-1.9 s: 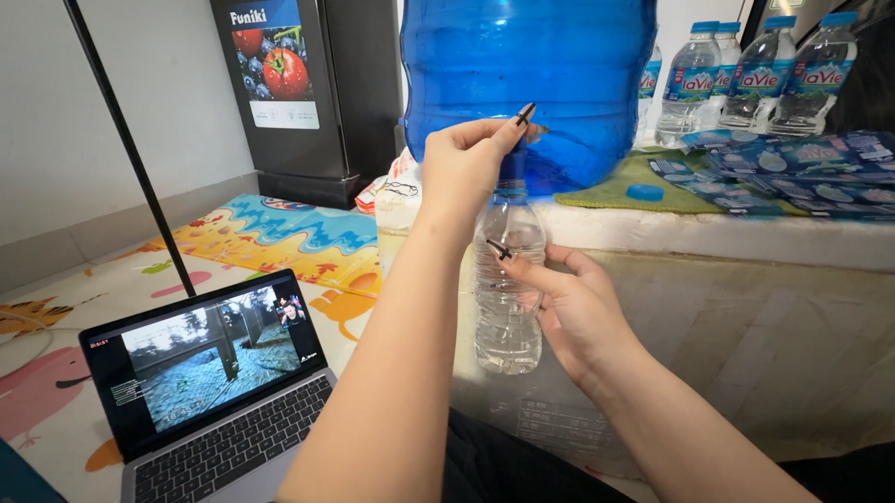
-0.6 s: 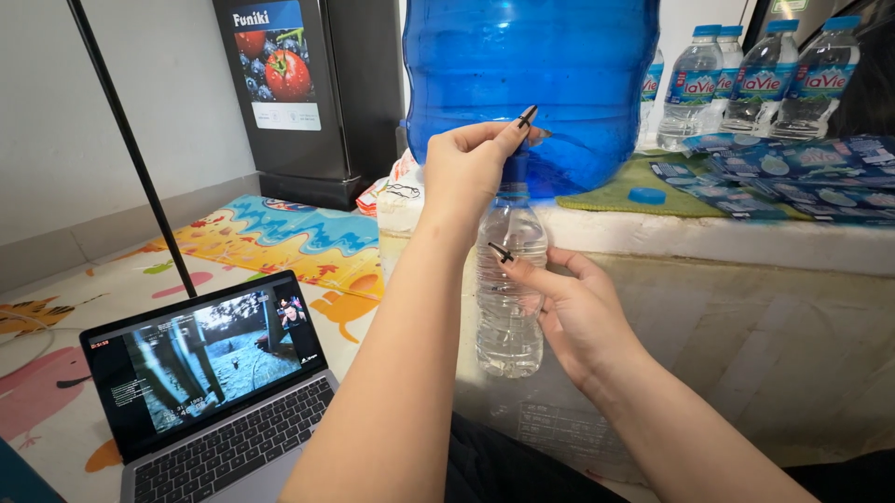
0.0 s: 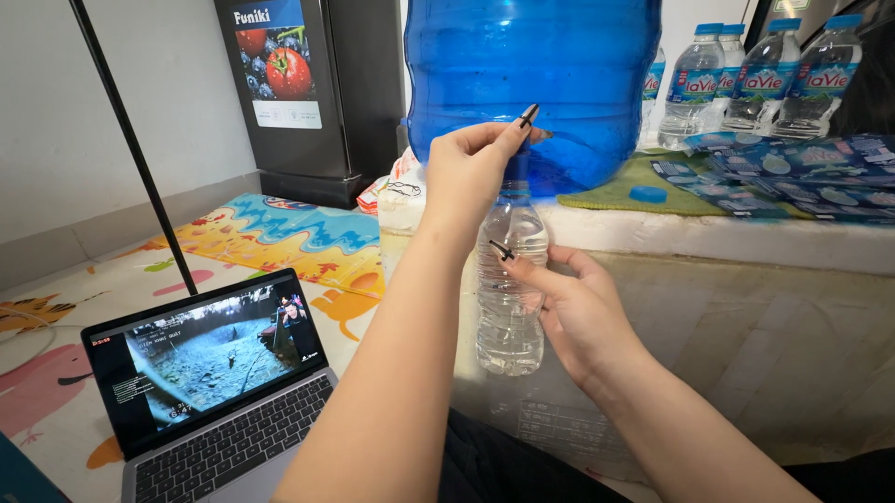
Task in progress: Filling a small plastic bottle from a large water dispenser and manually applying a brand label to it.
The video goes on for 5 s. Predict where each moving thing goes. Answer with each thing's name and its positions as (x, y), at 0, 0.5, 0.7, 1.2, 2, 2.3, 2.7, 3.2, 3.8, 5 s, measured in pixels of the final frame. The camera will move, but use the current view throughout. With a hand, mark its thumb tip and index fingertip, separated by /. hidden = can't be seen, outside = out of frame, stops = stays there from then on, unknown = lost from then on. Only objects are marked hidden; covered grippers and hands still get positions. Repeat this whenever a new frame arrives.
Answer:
small clear plastic bottle: (510, 285) (514, 293) (527, 303) (673, 323) (784, 332) (784, 344) (816, 344) (823, 324) (808, 321) (805, 405)
blue bottle cap: (647, 193) (647, 193) (647, 193) (647, 193) (751, 184) (846, 175) outside outside outside (844, 214)
left hand: (523, 128)/(527, 133) (513, 101)/(507, 103) (554, 72)/(554, 71) (646, 166)/(644, 156) (690, 187)/(692, 166) (850, 189)/(830, 148) outside outside/(892, 104) outside/(820, 131) (833, 212)/(853, 187)
right hand: (508, 260)/(534, 247) (522, 277)/(533, 256) (543, 291)/(545, 267) (692, 320)/(697, 288) (809, 331)/(807, 288) (813, 348)/(808, 293) (861, 353)/(854, 290) (890, 322)/(840, 244) (874, 328)/(822, 248) outside/(758, 299)

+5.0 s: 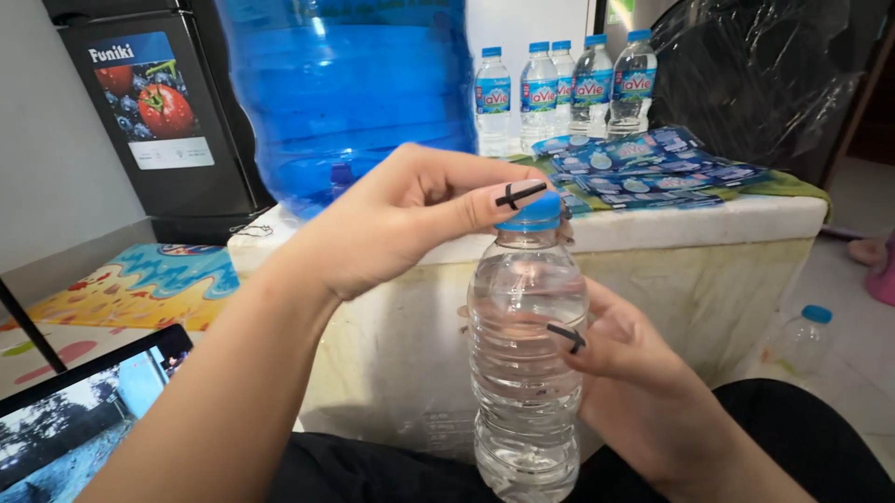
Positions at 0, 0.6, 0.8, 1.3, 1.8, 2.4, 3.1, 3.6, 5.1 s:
small clear plastic bottle: (527, 361) (542, 320) (535, 322) (530, 323) (532, 320) (499, 315) (551, 298) (656, 261) (494, 127)
blue bottle cap: (529, 211) (544, 179) (533, 181) (515, 172) (522, 164) (487, 150) (581, 131) (727, 41) (501, 20)
left hand: (506, 212)/(542, 188) (518, 192)/(544, 162) (524, 187)/(531, 169) (555, 163)/(519, 161) (522, 150)/(523, 142) (463, 148)/(507, 134) (604, 111)/(601, 162) (728, 40)/(740, 67) (520, 17)/(484, 17)
right hand: (566, 354)/(511, 282) (576, 330)/(563, 258) (558, 335)/(559, 264) (536, 328)/(552, 259) (558, 304)/(534, 245) (541, 289)/(485, 233) (595, 294)/(565, 208) (744, 229)/(651, 166) (685, 174)/(663, 167)

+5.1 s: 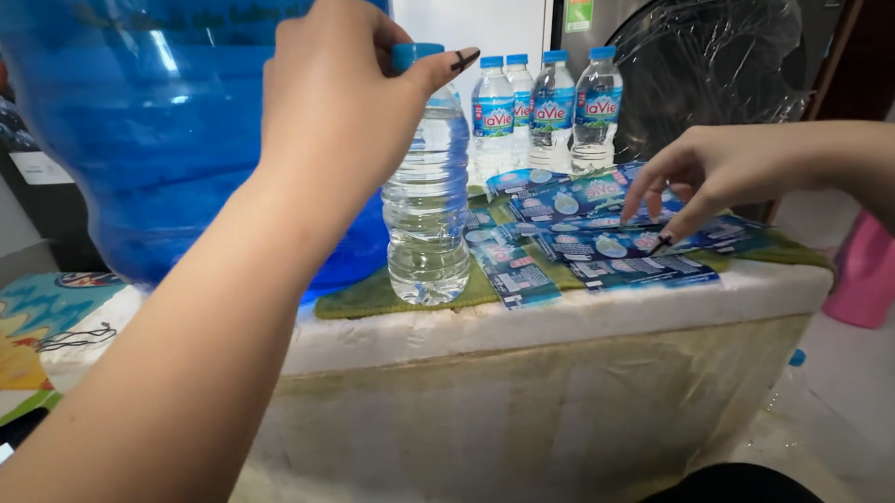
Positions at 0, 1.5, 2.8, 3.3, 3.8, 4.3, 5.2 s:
small clear plastic bottle: (427, 189) (410, 203) stops
blue bottle cap: (418, 57) (397, 68) stops
blue LaVie label: (636, 240) (638, 206) (700, 84) (645, 161) (627, 146) (690, 138) outside
left hand: (447, 54)/(396, 51) (764, 291)/(713, 280) (691, 242)/(647, 213) (746, 288)/(678, 279) (772, 305)/(693, 288) (682, 275)/(630, 225) outside
right hand: (666, 244)/(637, 230) (660, 187)/(646, 183) (800, 68)/(767, 44) (710, 153)/(682, 135) (713, 134)/(682, 120) (764, 118)/(726, 104) (574, 31)/(548, 7)

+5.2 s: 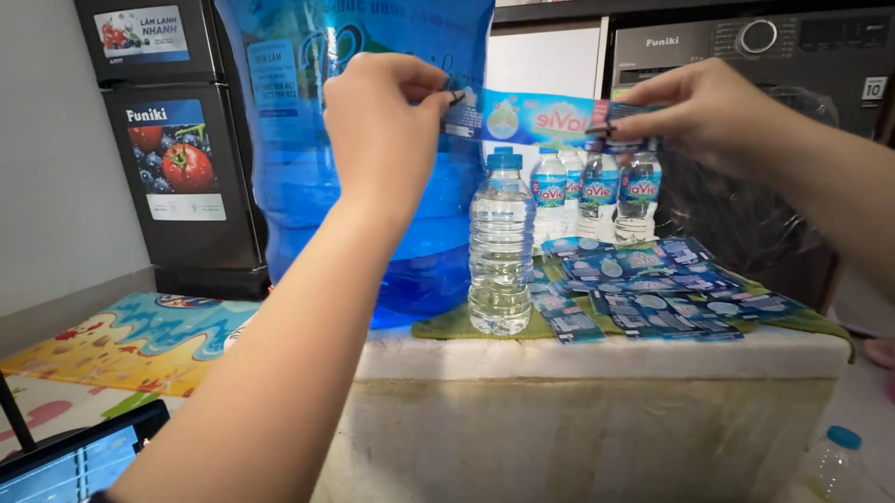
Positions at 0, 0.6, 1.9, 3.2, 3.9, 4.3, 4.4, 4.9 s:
blue LaVie label: (534, 119) (503, 135) (523, 226) (505, 222) (515, 229) (511, 231) stops
left hand: (435, 96)/(436, 77) (430, 142)/(440, 130) (459, 251)/(455, 247) (502, 257)/(483, 269) (499, 258)/(477, 267) stops
right hand: (622, 139)/(605, 122) (555, 157)/(550, 143) (570, 241)/(565, 227) (528, 263)/(533, 253) (569, 240)/(548, 197) (549, 248)/(534, 214) (548, 248)/(534, 213) (541, 267)/(538, 223)

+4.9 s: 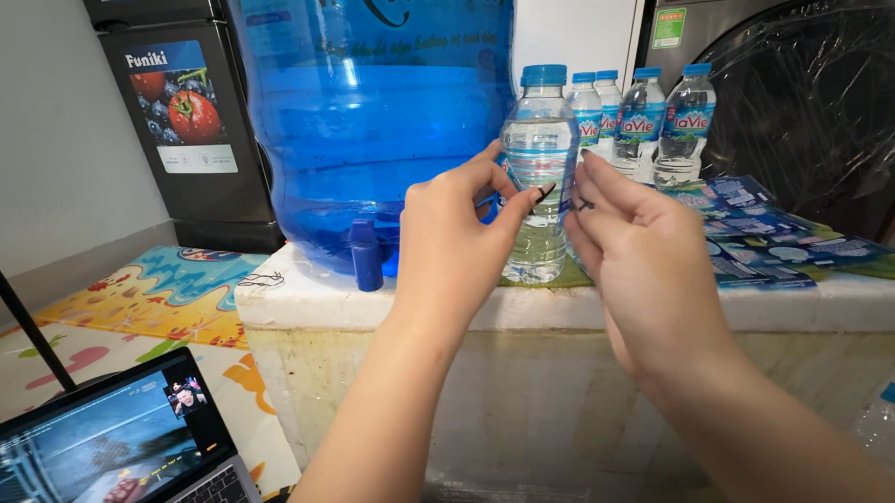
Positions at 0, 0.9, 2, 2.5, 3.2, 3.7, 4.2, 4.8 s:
small clear plastic bottle: (538, 179) (538, 179) (538, 179) (543, 179) (536, 182) (540, 181) (541, 181) (646, 263)
blue bottle cap: (544, 75) (544, 75) (544, 75) (551, 72) (542, 77) (546, 78) (548, 78) (635, 52)
blue LaVie label: (543, 169) (541, 171) (547, 176) (547, 175) (543, 178) (546, 183) (547, 182) (650, 207)
left hand: (530, 198)/(504, 214) (528, 201)/(514, 203) (524, 196)/(516, 199) (524, 203)/(517, 206) (521, 201)/(512, 200) (525, 196)/(516, 201) (520, 209)/(509, 207) (567, 257)/(555, 271)
right hand: (587, 210)/(583, 158) (564, 258)/(557, 192) (587, 195)/(593, 154) (577, 199)/(601, 152) (549, 209)/(584, 163) (587, 223)/(604, 151) (529, 236)/(569, 142) (615, 311)/(678, 183)

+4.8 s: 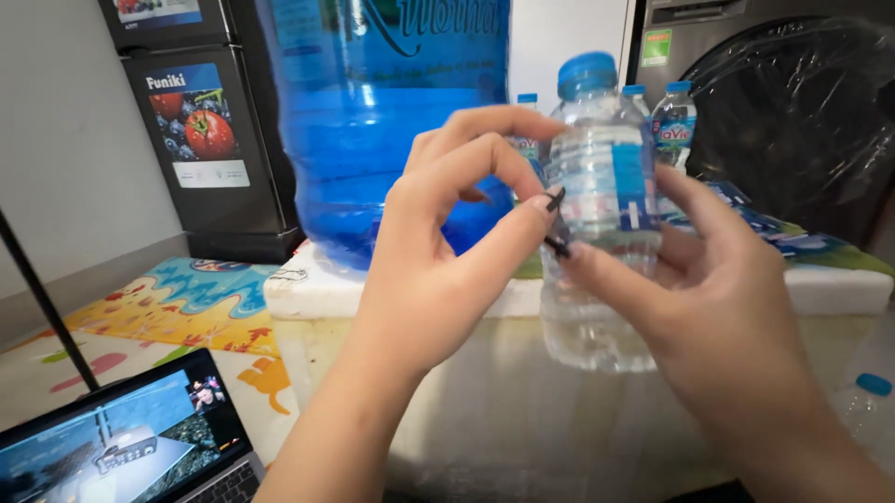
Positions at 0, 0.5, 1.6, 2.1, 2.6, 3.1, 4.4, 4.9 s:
small clear plastic bottle: (598, 226) (665, 315) (698, 324) (690, 339) (682, 325) (676, 332) (671, 322) (657, 323)
blue bottle cap: (587, 75) (654, 108) (695, 105) (683, 134) (689, 119) (672, 121) (685, 115) (657, 112)
blue LaVie label: (604, 189) (684, 285) (714, 281) (705, 280) (706, 278) (696, 282) (688, 265) (672, 269)
left hand: (539, 219)/(531, 230) (675, 290)/(576, 253) (710, 246)/(652, 257) (700, 229)/(654, 249) (698, 241)/(646, 255) (670, 243)/(632, 250) (649, 251)/(586, 187) (623, 273)/(582, 176)
right hand: (585, 275)/(636, 176) (638, 378)/(719, 251) (640, 387)/(774, 254) (621, 395)/(750, 260) (615, 387)/(747, 274) (610, 388)/(761, 257) (631, 386)/(735, 276) (646, 395)/(707, 289)

